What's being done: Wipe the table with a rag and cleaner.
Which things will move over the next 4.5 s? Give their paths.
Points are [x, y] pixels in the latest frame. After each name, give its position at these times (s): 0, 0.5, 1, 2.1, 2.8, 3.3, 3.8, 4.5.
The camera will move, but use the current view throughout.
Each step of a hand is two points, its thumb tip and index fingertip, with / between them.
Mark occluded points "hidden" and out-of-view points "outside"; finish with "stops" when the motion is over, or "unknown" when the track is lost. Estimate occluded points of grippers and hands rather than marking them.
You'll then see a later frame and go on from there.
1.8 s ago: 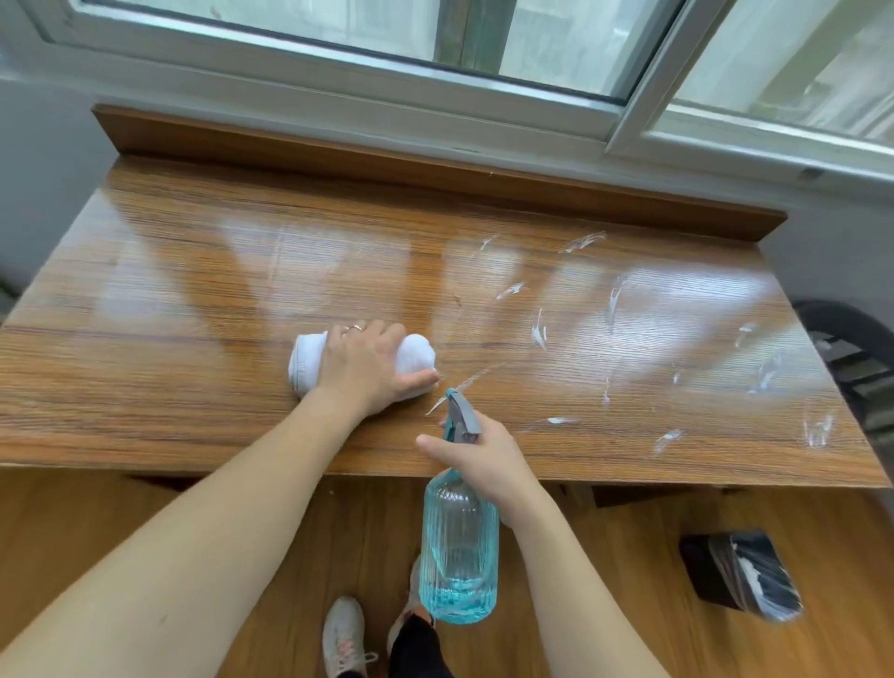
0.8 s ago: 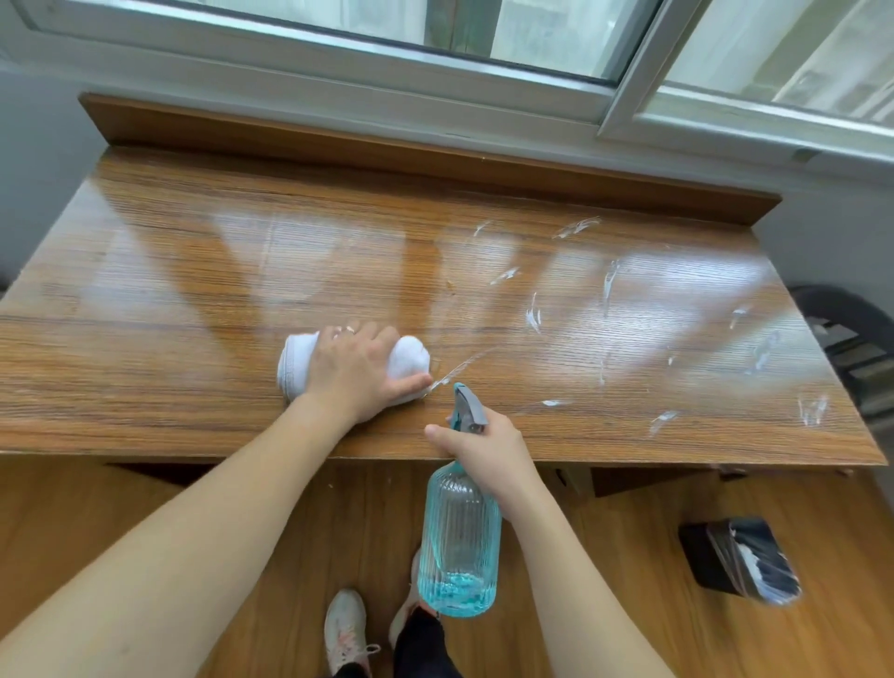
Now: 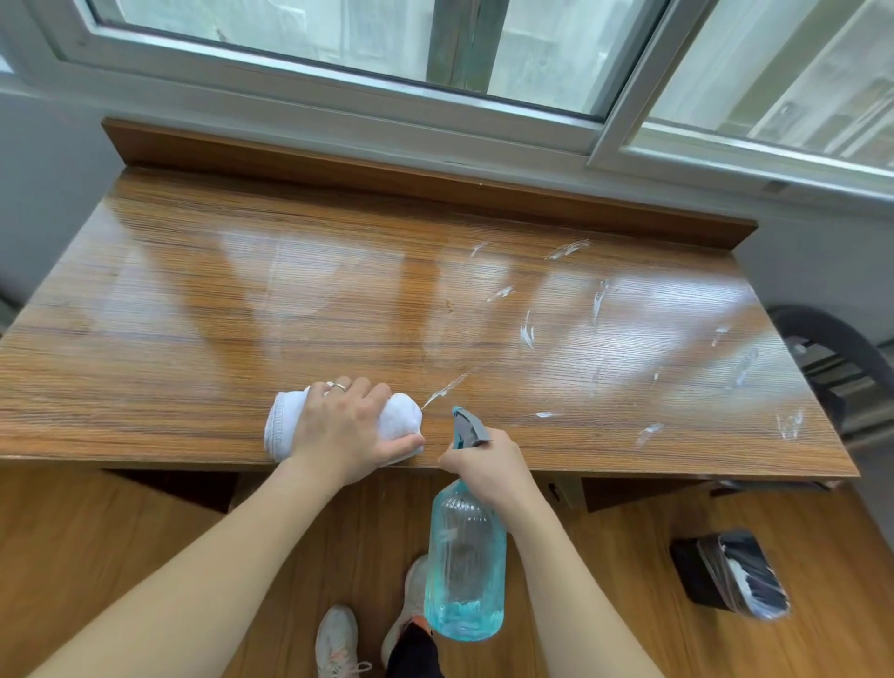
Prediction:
white rag: [344, 425] [395, 405] [419, 339] [407, 328] [400, 393] [422, 338] [436, 369] [438, 284]
teal spray bottle: [467, 540] [485, 506] [519, 474] [511, 507] [507, 472] [516, 448] [556, 403] [556, 365]
left hand: [417, 436]/[372, 409] [468, 420]/[420, 395] [491, 340]/[443, 318] [472, 330]/[427, 307] [470, 403]/[424, 381] [490, 344]/[444, 324] [501, 386]/[457, 361] [498, 289]/[455, 274]
right hand: [441, 456]/[455, 459] [475, 426]/[483, 432] [494, 401]/[506, 405] [466, 435]/[478, 433] [492, 402]/[502, 406] [504, 381]/[512, 383] [530, 344]/[542, 342] [517, 312]/[531, 311]

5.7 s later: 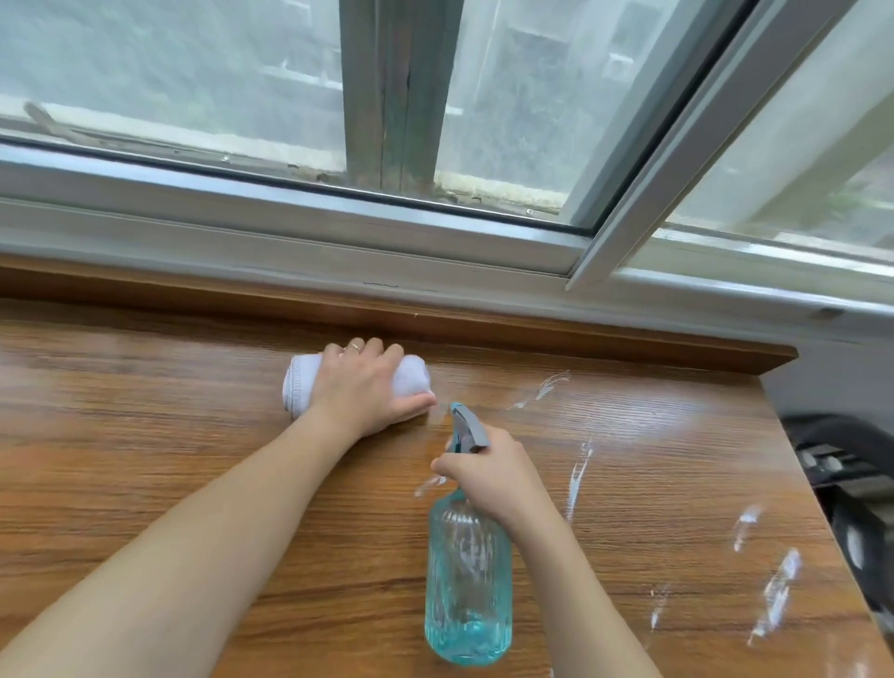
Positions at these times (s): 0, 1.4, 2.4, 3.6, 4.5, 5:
white rag: [356, 387] [376, 425] [397, 377] [377, 454] [390, 479] [378, 479]
teal spray bottle: [468, 552] [493, 562] [511, 579] [508, 615] [525, 664] outside
left hand: [433, 397]/[387, 366] [454, 434]/[402, 407] [469, 398]/[419, 362] [460, 454]/[402, 438] [472, 480]/[414, 458] [459, 467]/[399, 442]
right hand: [436, 459]/[457, 461] [459, 468]/[478, 471] [464, 473]/[488, 483] [485, 513]/[496, 515] [488, 554]/[504, 559] [490, 613]/[526, 620]

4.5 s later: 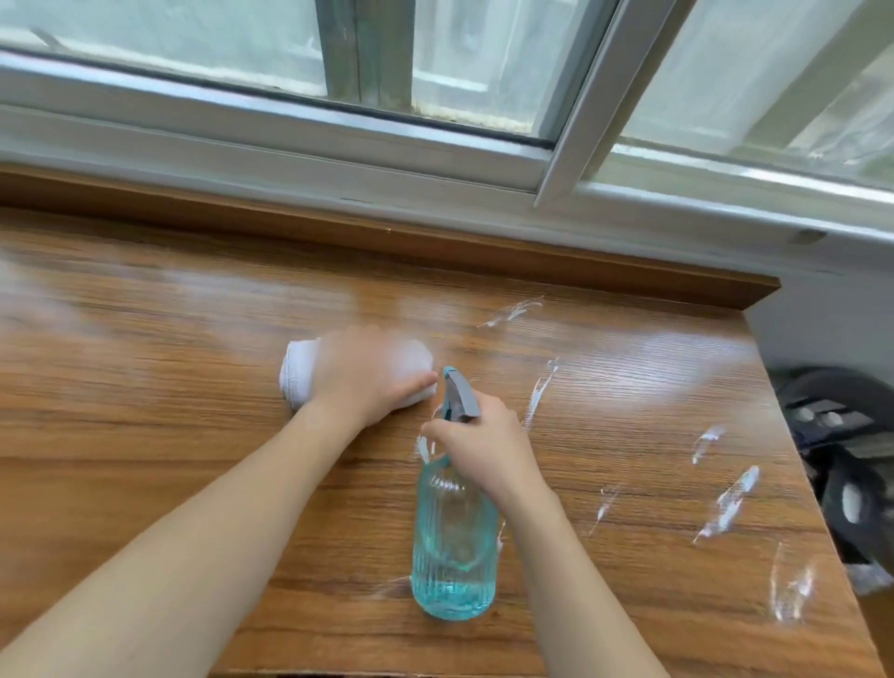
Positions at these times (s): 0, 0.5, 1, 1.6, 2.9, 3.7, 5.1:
white rag: [356, 373] [346, 373] [344, 378] [359, 363] [327, 466] [308, 522] [293, 580]
teal spray bottle: [455, 513] [460, 571] [448, 582] [436, 590] outside outside outside
left hand: [431, 376]/[382, 361] [419, 363]/[369, 347] [420, 383]/[372, 362] [433, 367]/[391, 335] [414, 486]/[365, 437] [359, 543]/[333, 476] [379, 581]/[338, 516]
right hand: [430, 423]/[445, 427] [427, 469]/[456, 472] [419, 475]/[444, 483] [412, 477]/[438, 490] [397, 639]/[417, 657] [406, 632]/[431, 645] [404, 664]/[430, 671]

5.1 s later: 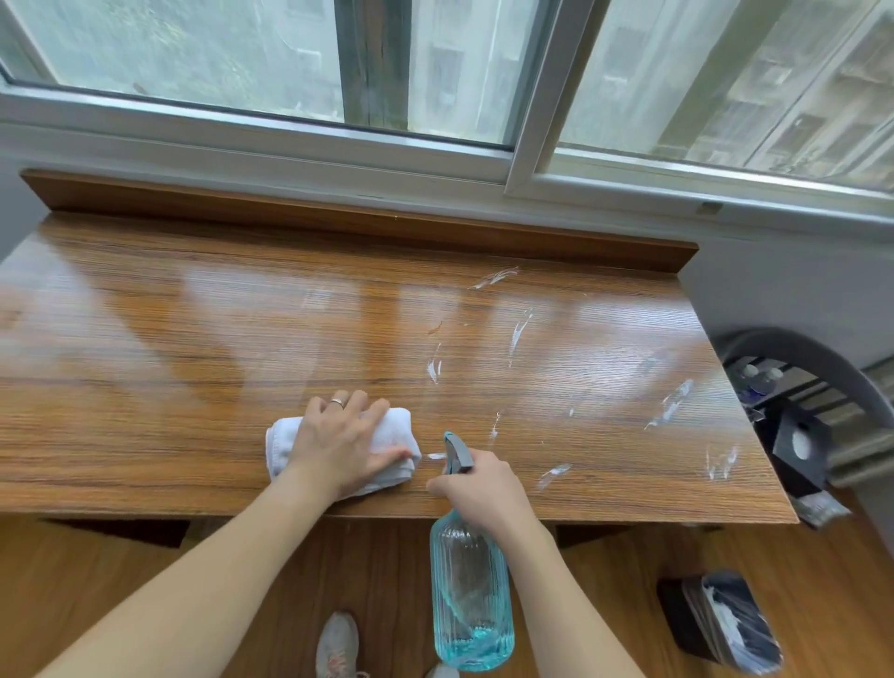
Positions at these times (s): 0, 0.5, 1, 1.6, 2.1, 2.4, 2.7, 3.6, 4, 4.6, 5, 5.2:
white rag: [342, 450] [341, 453] [344, 468] [387, 434] [390, 446] [393, 451] [400, 405] [384, 420] [384, 419] [400, 351] [399, 354] [386, 399]
teal spray bottle: [469, 569] [475, 607] [473, 612] [486, 593] [500, 595] [507, 579] [505, 564] [508, 495] [505, 482] [491, 432] stops
left hand: [407, 444]/[372, 412] [412, 463]/[362, 425] [420, 482]/[372, 440] [466, 439]/[414, 409] [458, 470]/[411, 422] [464, 464]/[414, 424] [471, 412]/[423, 372] [453, 434]/[404, 399] [452, 434]/[404, 400] [463, 364]/[422, 335] [461, 368]/[421, 340] [448, 422]/[410, 382]
right hand: [430, 480]/[449, 482] [436, 509]/[455, 518] [448, 519]/[460, 521] [463, 500]/[472, 505] [474, 503]/[483, 507] [477, 493]/[485, 497] [476, 479]/[482, 484] [468, 427]/[486, 424] [474, 416]/[491, 412] [461, 371]/[477, 371] stops

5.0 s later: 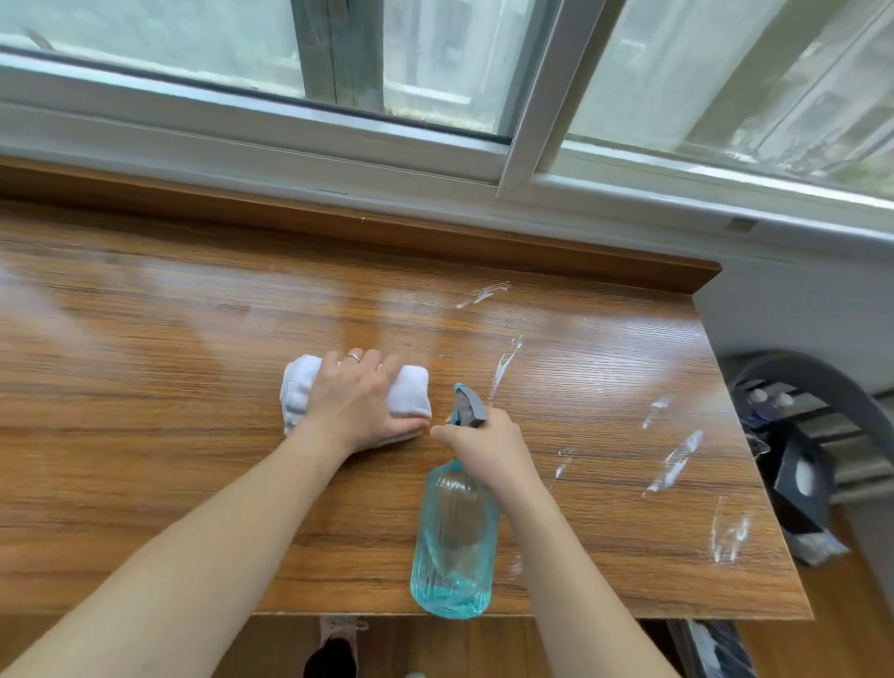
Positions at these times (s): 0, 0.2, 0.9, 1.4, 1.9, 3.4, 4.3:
white rag: [355, 398] [335, 457] [358, 356] [356, 416] [385, 323] [380, 319] [386, 328]
teal spray bottle: [455, 519] [456, 517] [456, 514] [456, 508] [461, 455] [504, 388] [508, 376]
left hand: [429, 421]/[385, 377] [409, 486]/[367, 434] [430, 370]/[387, 329] [430, 440]/[384, 395] [450, 343]/[418, 305] [445, 339]/[404, 309] [452, 351]/[410, 317]
right hand: [432, 428]/[451, 440] [429, 427]/[448, 436] [433, 423]/[458, 434] [437, 421]/[454, 429] [436, 375]/[456, 385] [468, 323]/[491, 329] [482, 319]/[497, 318]

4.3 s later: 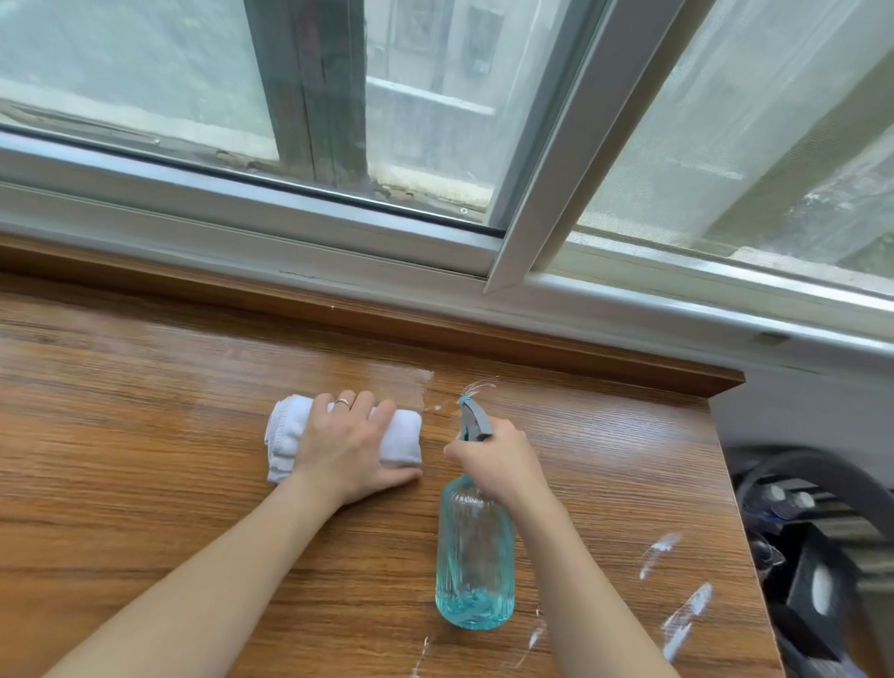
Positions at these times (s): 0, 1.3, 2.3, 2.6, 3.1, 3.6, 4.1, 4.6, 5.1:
white rag: [344, 439] [395, 417] [421, 383] [411, 413] [419, 430] [447, 393] [448, 407] [442, 400] [394, 461]
teal spray bottle: [475, 530] [503, 534] [505, 541] [503, 562] [525, 566] [532, 557] [548, 535] [543, 566] [517, 583]
left hand: [418, 471]/[375, 422] [466, 447]/[430, 394] [490, 405]/[452, 355] [480, 438]/[441, 388] [491, 449]/[447, 404] [512, 416]/[470, 373] [516, 425]/[474, 381] [509, 418]/[469, 376] [469, 482]/[429, 433]
right hand: [452, 447]/[469, 452] [472, 447]/[491, 460] [484, 451]/[497, 464] [486, 469]/[502, 483] [501, 472]/[515, 486] [509, 465]/[521, 478] [524, 451]/[538, 460] [516, 470]/[531, 484] [491, 489]/[514, 499]

